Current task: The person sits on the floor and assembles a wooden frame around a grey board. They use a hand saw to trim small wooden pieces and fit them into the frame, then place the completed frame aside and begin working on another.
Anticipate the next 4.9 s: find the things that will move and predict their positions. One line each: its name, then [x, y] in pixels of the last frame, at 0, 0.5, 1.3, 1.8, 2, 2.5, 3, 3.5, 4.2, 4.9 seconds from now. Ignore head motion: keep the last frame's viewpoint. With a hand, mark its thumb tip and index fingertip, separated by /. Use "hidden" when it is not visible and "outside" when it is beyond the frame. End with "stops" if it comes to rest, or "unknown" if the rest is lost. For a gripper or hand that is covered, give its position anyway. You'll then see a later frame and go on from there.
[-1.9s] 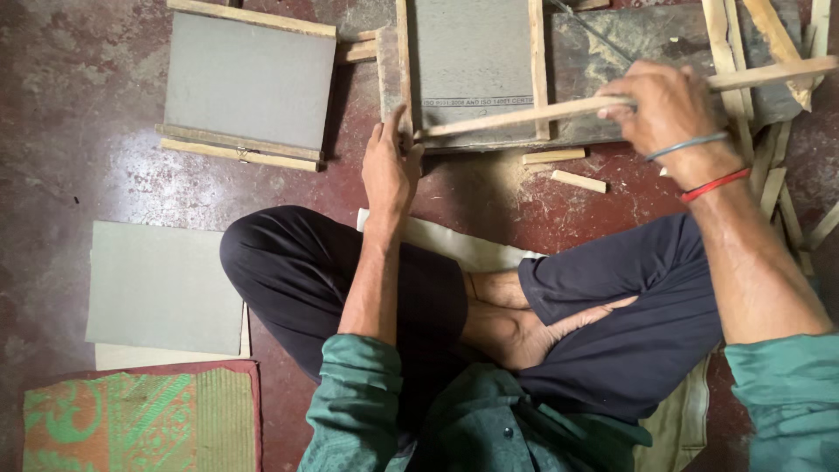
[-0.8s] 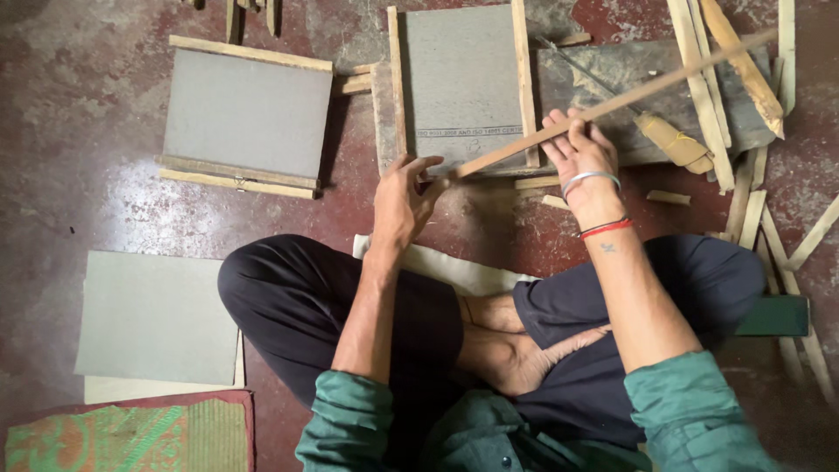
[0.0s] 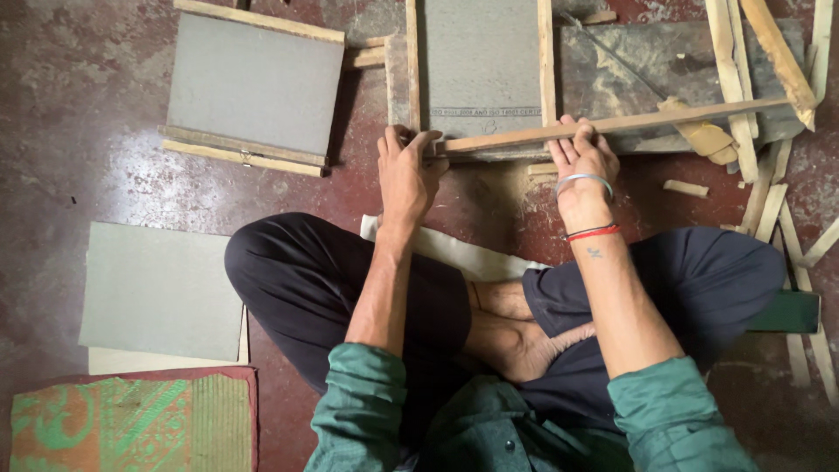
long wooden strip: [613, 125] [603, 142] [599, 147] [598, 144] [596, 144] [597, 142] [595, 147] [582, 147] [580, 145] [577, 161]
hand saw with wooden handle: [658, 97] [658, 97] [658, 97] [658, 97] [658, 97] [658, 97] [658, 97] [658, 97] [660, 103] [565, 104]
left hand: [443, 165]/[436, 131] [431, 156]/[433, 140] [432, 164]/[432, 142] [431, 166]/[429, 142] [429, 167]/[428, 143] [429, 168]/[429, 146] [428, 166]/[429, 150] [492, 161]/[504, 141] [491, 154]/[502, 147] [496, 159]/[504, 154]
right hand: [586, 125]/[580, 118] [570, 153]/[562, 157] [567, 152]/[562, 141] [557, 160]/[558, 139] [558, 154]/[557, 140] [559, 154]/[554, 139] [549, 160]/[551, 142] [543, 156]/[544, 141] [645, 128]/[652, 106] [527, 124]/[548, 112]

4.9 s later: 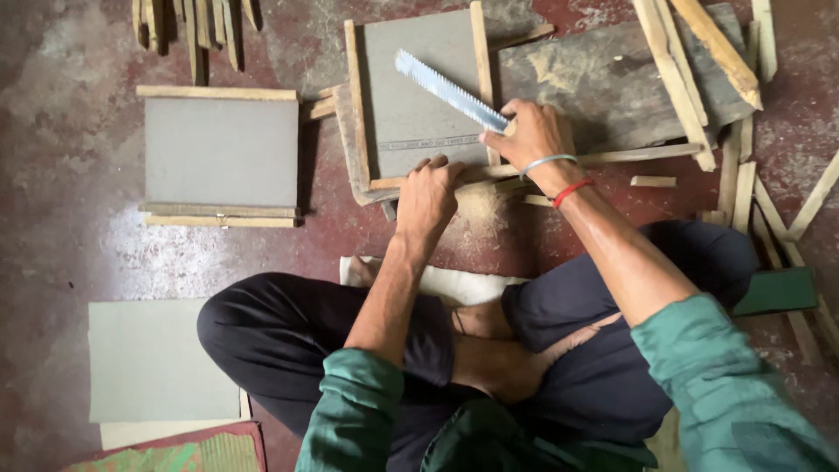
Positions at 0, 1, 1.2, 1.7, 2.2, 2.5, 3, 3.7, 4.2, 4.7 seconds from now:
long wooden strip: [535, 167] [526, 147] [524, 156] [523, 157] [516, 155] [518, 156] [521, 160] [522, 152] [516, 151] [510, 153]
hand saw with wooden handle: [496, 122] [481, 91] [486, 90] [485, 94] [494, 91] [509, 184] [497, 181] [493, 163] [489, 161] [484, 159]
partly framed grey board with printed text: [422, 97] [398, 102] [403, 95] stops
left hand: [453, 176]/[462, 169] [454, 180]/[462, 169] [447, 180]/[460, 165] [446, 177]/[454, 167] [447, 174]/[451, 164] [449, 176]/[452, 170] [452, 179]/[455, 169] [460, 169]/[469, 154] [457, 172]/[463, 155] [456, 174]/[461, 159]
right hand: [481, 135]/[500, 119] [471, 118]/[487, 100] [473, 116]/[495, 94] [475, 117]/[496, 104] [495, 106]/[502, 108] [509, 200]/[512, 179] [496, 191]/[501, 183] [494, 194]/[502, 173] [486, 189]/[497, 174] [486, 190]/[497, 168]

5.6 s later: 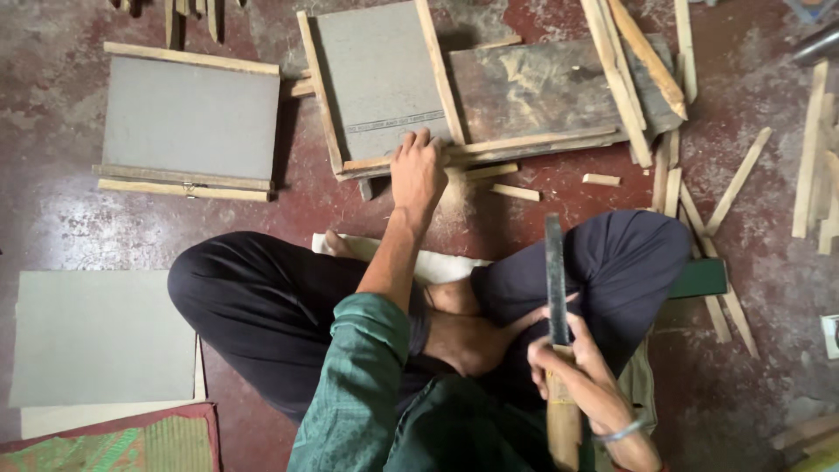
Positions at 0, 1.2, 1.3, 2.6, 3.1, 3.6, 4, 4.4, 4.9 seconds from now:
long wooden strip: [480, 147] [484, 141] [483, 138] [486, 144] [489, 142] [486, 144] [483, 143] [486, 149] [499, 144]
hand saw with wooden handle: [560, 338] [463, 155] [462, 152] [465, 164] [461, 162] [459, 165] [458, 168] [462, 177] [562, 221]
right hand: [535, 350]/[540, 312] [459, 178]/[468, 169] [458, 177]/[467, 166] [459, 198]/[472, 178] [453, 201]/[471, 169] [469, 197]/[464, 201] [465, 214]/[471, 194] [460, 218]/[472, 190] [540, 244]/[541, 242]

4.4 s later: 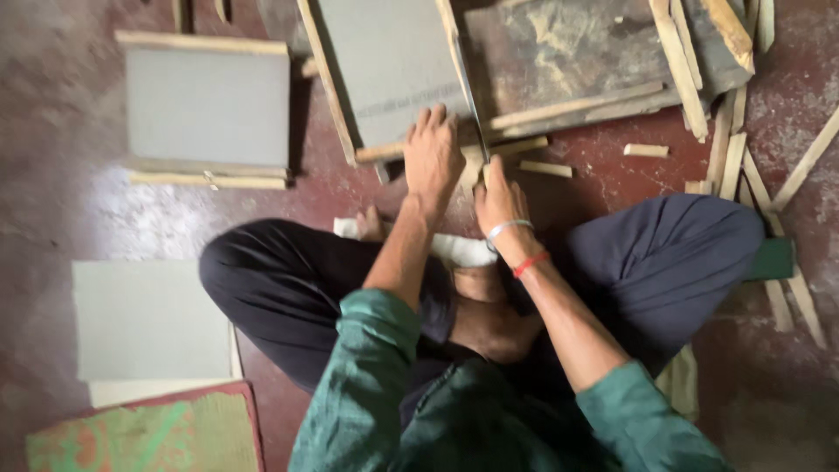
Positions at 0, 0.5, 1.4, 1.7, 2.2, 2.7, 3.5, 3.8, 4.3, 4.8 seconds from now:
long wooden strip: [510, 121] [525, 116] [520, 80] [529, 77] [532, 78] [529, 77] [530, 77] [532, 78] [533, 78] [531, 86]
hand saw with wooden handle: [484, 149] [592, 204] [513, 138] [504, 118] [496, 118] [501, 131] [496, 114] [501, 128] [492, 88] [497, 129]
left hand: [448, 141]/[453, 128] [464, 124]/[457, 118] [472, 93]/[467, 85] [474, 95]/[467, 83] [471, 97]/[453, 90] [466, 102]/[451, 91] [466, 109]/[451, 94] [465, 106]/[452, 89] [466, 115]/[453, 100] [463, 111]/[451, 94]
right hand: [480, 195]/[495, 163] [566, 229]/[567, 226] [504, 166]/[514, 150] [496, 145]/[507, 129] [492, 148]/[507, 130] [491, 152]/[503, 140] [491, 140]/[507, 112] [493, 151]/[509, 124] [485, 128]/[502, 112] [487, 158]/[499, 141]

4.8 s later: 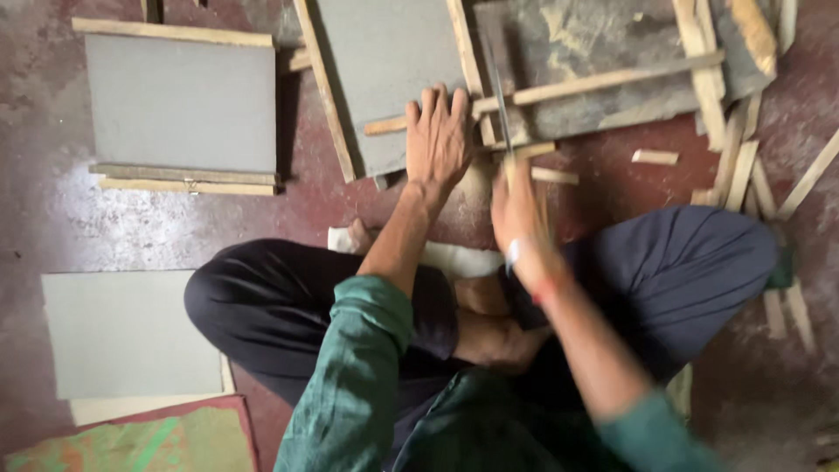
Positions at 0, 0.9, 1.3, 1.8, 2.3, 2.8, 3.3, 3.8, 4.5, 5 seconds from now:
hand saw with wooden handle: [507, 139] [506, 144] [510, 158] [501, 103] [509, 140] [503, 102] [508, 129] [500, 124] [507, 142] [505, 115]
right hand: [497, 172]/[509, 151] [496, 169]/[506, 151] [497, 160]/[507, 128] [494, 147]/[506, 133] [499, 162]/[508, 135] [499, 156]/[508, 146] [497, 157]/[506, 139] [491, 154]/[502, 129] [497, 166]/[511, 135] [499, 164]/[503, 151]

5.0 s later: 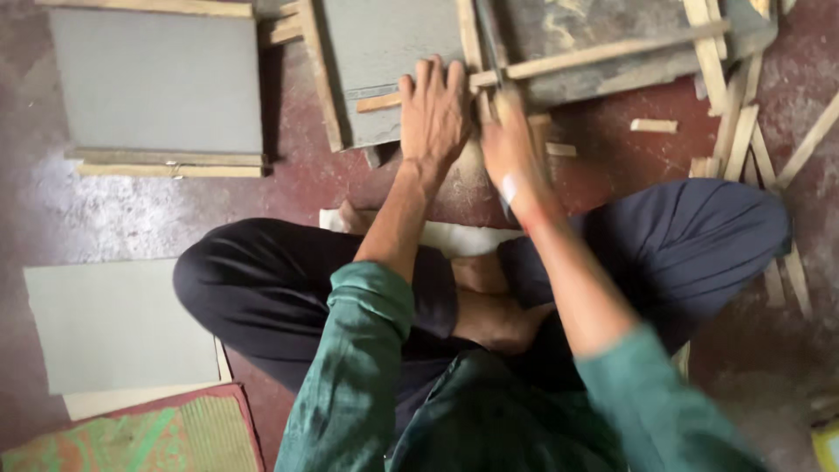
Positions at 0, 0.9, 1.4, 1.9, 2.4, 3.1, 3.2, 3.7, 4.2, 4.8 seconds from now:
hand saw with wooden handle: [501, 84] [504, 145] [495, 75] [501, 114] [505, 109] [510, 130] [501, 75] [505, 122] [505, 106] [507, 138]
left hand: [466, 85]/[454, 72] [464, 84]/[452, 68] [468, 94]/[453, 84] [469, 80]/[453, 61] [469, 86]/[454, 69] [463, 86]/[455, 63] [467, 90]/[457, 75] [473, 80]/[460, 56] [471, 80]/[454, 61] [471, 74]/[456, 48]
right hand: [495, 135]/[498, 123] [492, 145]/[505, 123] [488, 120]/[502, 102] [491, 141]/[502, 117] [495, 146]/[502, 128] [497, 151]/[507, 131] [494, 130]/[500, 113] [494, 145]/[505, 117] [490, 139]/[501, 117] [496, 138]/[504, 115]

